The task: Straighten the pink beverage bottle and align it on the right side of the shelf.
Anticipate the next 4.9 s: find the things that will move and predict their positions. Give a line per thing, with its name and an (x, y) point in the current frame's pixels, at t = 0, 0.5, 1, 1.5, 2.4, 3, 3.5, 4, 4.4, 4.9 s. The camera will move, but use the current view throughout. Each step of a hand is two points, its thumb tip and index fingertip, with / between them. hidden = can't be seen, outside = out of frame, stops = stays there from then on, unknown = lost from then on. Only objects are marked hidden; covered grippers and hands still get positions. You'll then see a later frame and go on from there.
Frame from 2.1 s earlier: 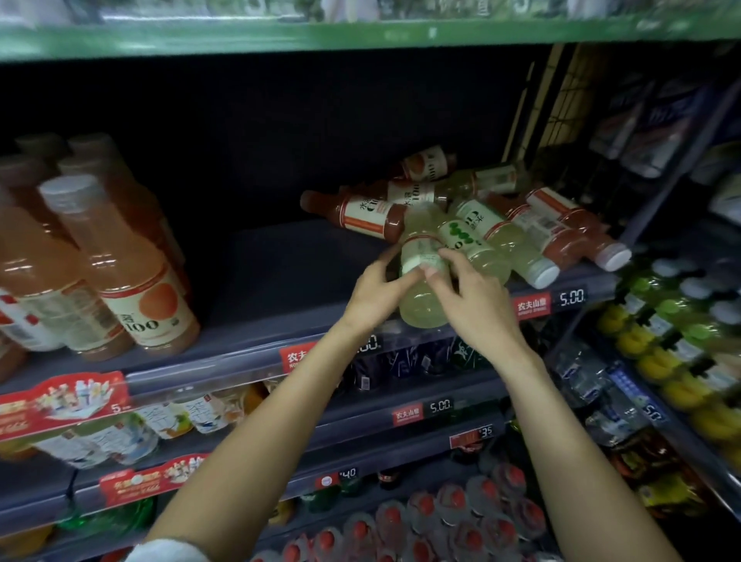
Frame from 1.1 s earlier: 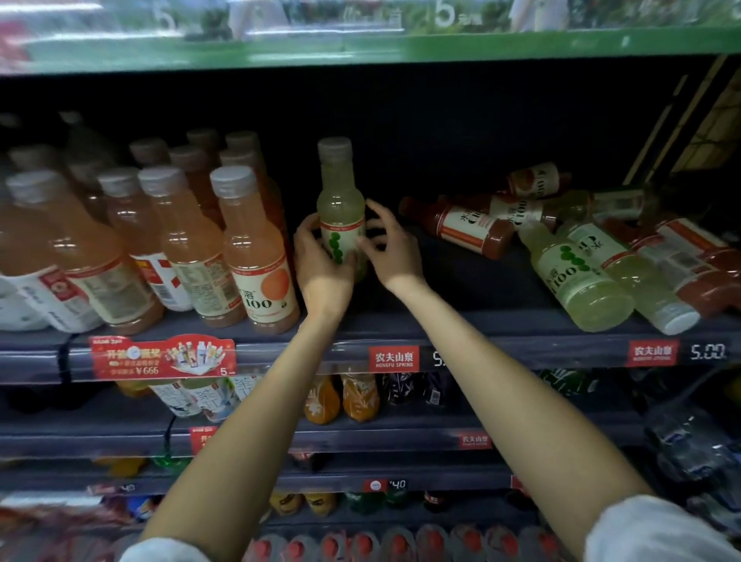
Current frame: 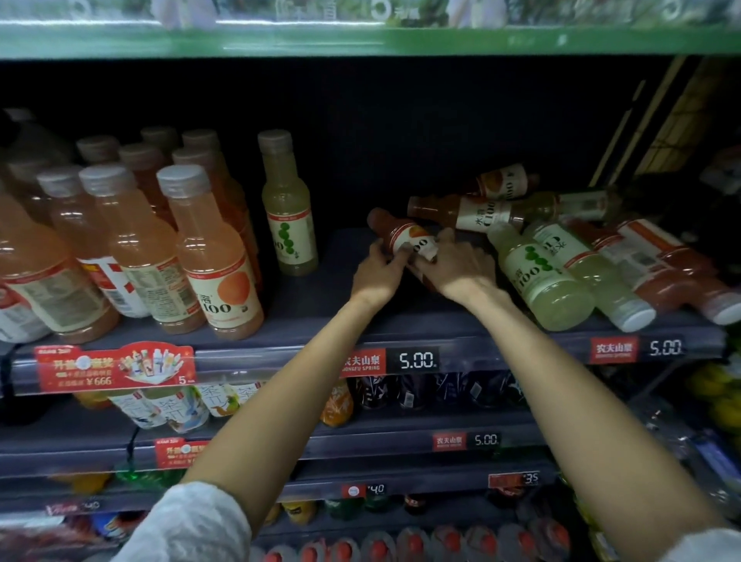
pink-red C100 juice bottle: (408, 240) (356, 239) (280, 224) (267, 165) stops
green C100 juice bottle: (541, 278) (541, 278) (541, 278) (541, 278) (517, 246) (373, 240) (291, 240) stops
orange C100 juice bottle: (472, 213) (472, 213) (472, 213) (472, 213) (472, 213) (472, 213) (472, 213) (435, 260) (438, 276) (387, 230)
left hand: (408, 243)/(387, 237) (375, 265)/(325, 220) (292, 283)/(286, 240) (315, 273)/(302, 237) (522, 242)/(517, 247) (393, 269)/(346, 223) (308, 268)/(272, 227) (390, 280)/(382, 264) (421, 277)/(402, 281) (315, 262)/(292, 233)
right hand: (410, 252)/(442, 238) (351, 294)/(369, 262) (304, 277)/(316, 242) (323, 269)/(319, 236) (506, 274)/(562, 227) (371, 293)/(390, 238) (318, 295)/(318, 246) (426, 274)/(441, 228) (424, 294)/(434, 252) (367, 256)/(398, 220)

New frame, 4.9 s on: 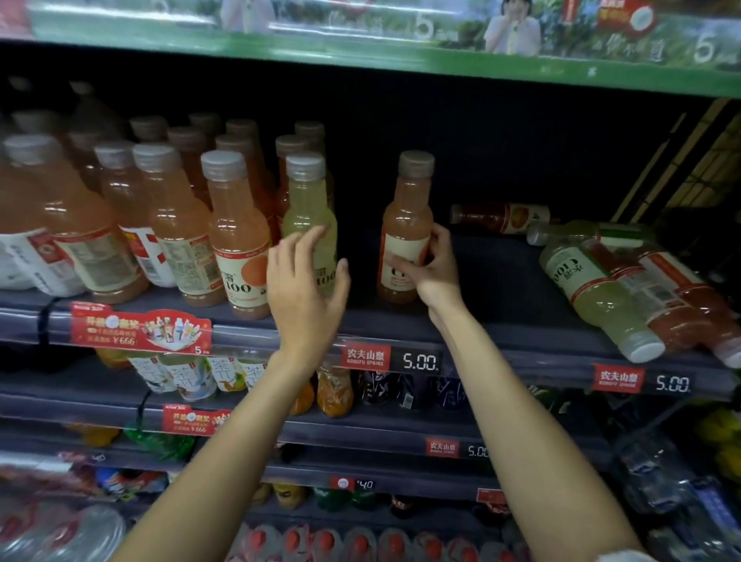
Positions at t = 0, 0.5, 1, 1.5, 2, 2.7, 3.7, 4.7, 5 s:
orange C100 juice bottle: (405, 232) (355, 207) (386, 199) stops
pink-red C100 juice bottle: (504, 218) (504, 218) (504, 218) (516, 218) (485, 242) (425, 233) (378, 227) stops
green C100 juice bottle: (596, 295) (596, 295) (596, 295) (596, 295) (596, 295) (596, 295) (637, 291) (508, 250) (452, 239)
left hand: (334, 255)/(316, 225) (327, 262)/(292, 212) (392, 275)/(391, 237) (383, 267)/(384, 225) (387, 270)/(387, 227) (445, 260)/(392, 202) (468, 292)/(454, 272) (487, 282)/(449, 241) (434, 278)/(407, 230)
right hand: (384, 255)/(418, 225) (352, 247)/(380, 214) (466, 249)/(454, 234) (481, 247)/(463, 215) (472, 256)/(457, 243) (431, 241)/(441, 205) (550, 278)/(558, 259) (479, 271)/(502, 233) (435, 251)/(458, 207)

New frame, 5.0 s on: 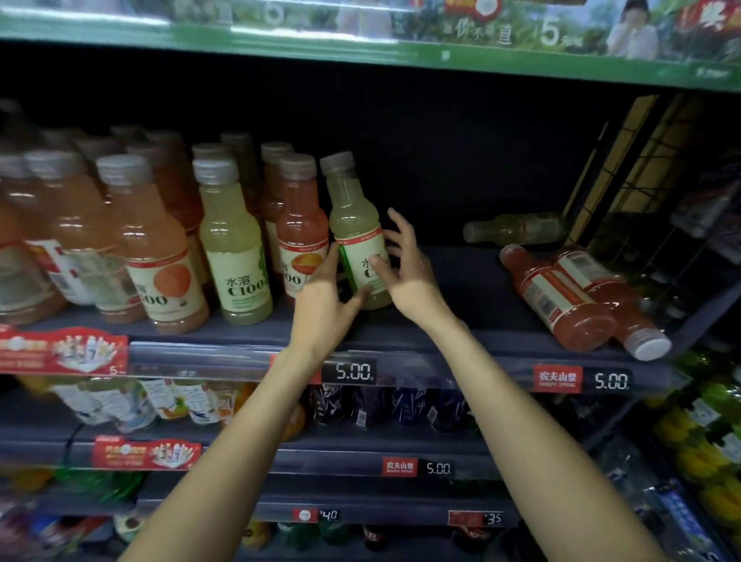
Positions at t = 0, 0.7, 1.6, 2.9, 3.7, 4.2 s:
green C100 juice bottle: (358, 235) (347, 218) (339, 153) stops
pink-red C100 juice bottle: (558, 299) (558, 299) (512, 266) (371, 235) (372, 224) (372, 224)
pink-red C100 juice bottle: (611, 295) (611, 295) (611, 295) (611, 295) (581, 280) (445, 263)
left hand: (369, 283)/(340, 236) (318, 282)/(298, 235) (505, 257)/(499, 279) (372, 255)/(342, 211) (550, 317)/(546, 244) (469, 281)/(421, 230)
right hand: (367, 255)/(389, 211) (340, 262)/(365, 213) (504, 300)/(536, 248) (447, 300)/(446, 267) (570, 285)/(619, 245) (453, 312)/(465, 257)

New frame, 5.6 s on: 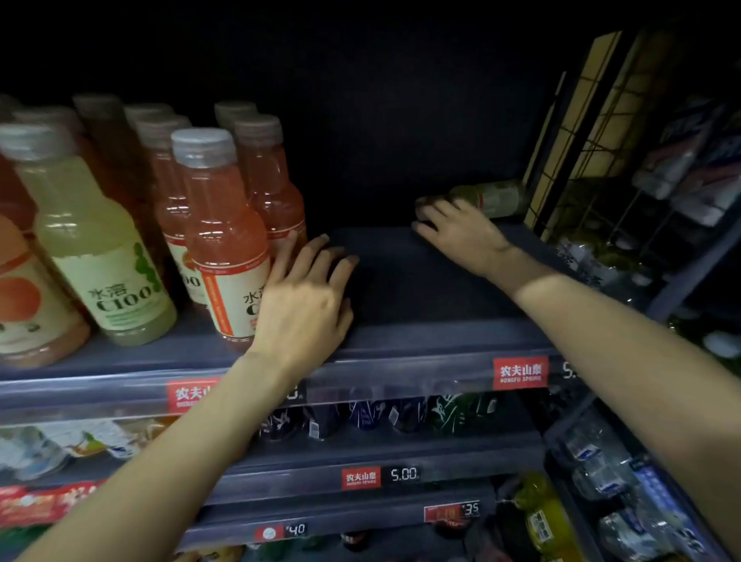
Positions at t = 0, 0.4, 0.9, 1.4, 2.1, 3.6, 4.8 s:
pink-red C100 juice bottle: (176, 214) (176, 214) (176, 214) (176, 214) (176, 214) (232, 189) (514, 183)
pink-red C100 juice bottle: (273, 197) (273, 197) (273, 197) (273, 197) (273, 197) (307, 187) (605, 123)
pink-red C100 juice bottle: (227, 246) (227, 246) (227, 246) (227, 246) (232, 247) (267, 248) (559, 222)
green C100 juice bottle: (484, 200) (493, 206) (415, 254) (363, 214) (338, 197) stops
left hand: (334, 299)/(339, 260) (340, 298)/(346, 268) (371, 304)/(355, 248) (372, 243)/(320, 187) (255, 282)/(181, 220) (268, 246)/(258, 198) (571, 238)/(539, 172)
right hand: (444, 234)/(431, 226) (449, 228)/(438, 222) (403, 265)/(394, 215) (345, 197)/(378, 165) (365, 216)/(366, 199) (247, 322)/(296, 207) (546, 263)/(613, 182)

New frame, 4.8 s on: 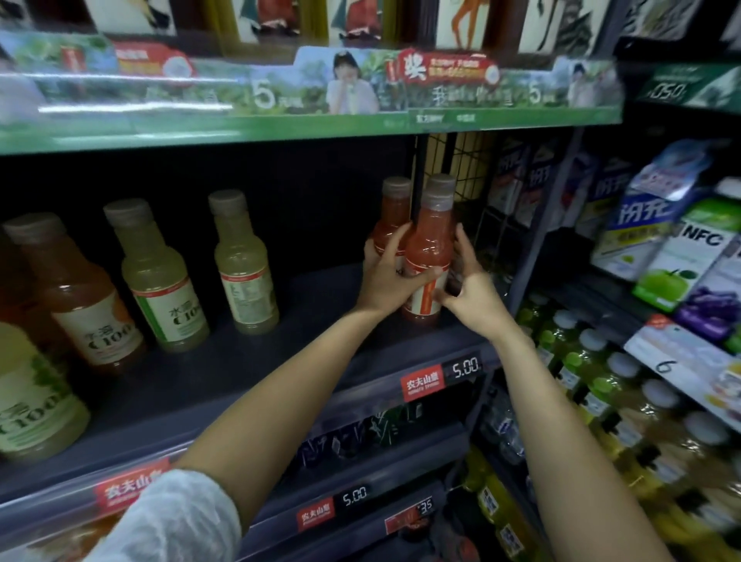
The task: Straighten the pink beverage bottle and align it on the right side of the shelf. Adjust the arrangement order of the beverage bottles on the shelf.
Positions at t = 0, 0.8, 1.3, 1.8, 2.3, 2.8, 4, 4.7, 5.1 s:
pink-red C100 juice bottle: outside outside outside outside outside outside outside (40, 345) (68, 334)
green C100 juice bottle: (25, 394) (25, 394) (51, 359) (207, 297) (254, 282) (268, 275) (271, 282) stops
pink-red C100 juice bottle: (391, 229) (397, 245) stops
green C100 juice bottle: (160, 282) (160, 282) (160, 282) (153, 263) (216, 249) (228, 248) (228, 261) stops
green C100 juice bottle: (244, 269) (244, 269) (239, 266) (235, 241) (268, 224) (280, 217) (275, 196) stops
left hand: (439, 269)/(407, 220) (99, 336)/(73, 304) (103, 361)/outside (188, 301)/(116, 264) (259, 294)/(205, 255) (272, 292)/(226, 253) outside outside outside
right hand: (427, 290)/(458, 223) (260, 320)/(265, 261) (217, 300)/(246, 249) (184, 338)/(248, 249) (246, 319)/(279, 242) (249, 316)/(284, 248) outside (37, 368)/(1, 263) (52, 364)/(63, 259)

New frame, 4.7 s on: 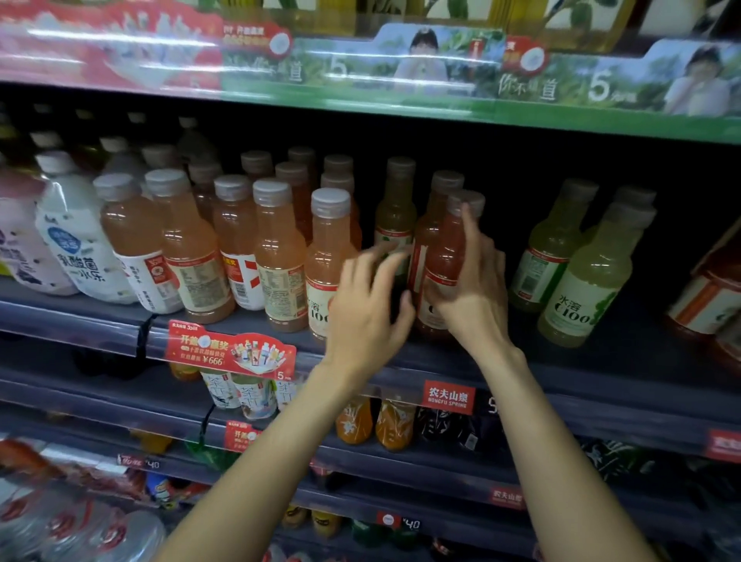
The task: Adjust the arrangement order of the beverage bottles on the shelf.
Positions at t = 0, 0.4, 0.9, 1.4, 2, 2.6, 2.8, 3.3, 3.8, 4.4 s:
pink-red C100 juice bottle: (447, 269) (458, 267) (507, 288) outside outside (740, 328) (740, 328) (740, 328) (740, 328) hidden
orange C100 juice bottle: (428, 232) (428, 232) (428, 232) (428, 232) (428, 232) (428, 232) (428, 232) (435, 250) (458, 229) (452, 241)
orange C100 juice bottle: (330, 264) (330, 264) (330, 264) (330, 264) (330, 264) (330, 264) (330, 264) (371, 269) (416, 248) (414, 243)
pink-red C100 juice bottle: (343, 185) (343, 185) (343, 185) (343, 185) (343, 185) (343, 185) (343, 185) (343, 185) (343, 185) (338, 246)
left hand: (404, 286)/(396, 245) (370, 279)/(355, 244) (366, 273)/(331, 228) (700, 369)/(682, 291) outside/(719, 293) (541, 337)/(556, 310) (381, 306)/(367, 268) (385, 306)/(340, 253) (395, 285)/(386, 238) (290, 268)/(255, 220)
right hand: (422, 283)/(463, 205) (432, 284)/(489, 212) (479, 304)/(531, 256) (709, 325)/outside (740, 341)/outside (604, 324)/(607, 294) (459, 300)/(470, 260) (414, 263)/(456, 214) (420, 268)/(451, 231) (325, 262)/(325, 201)

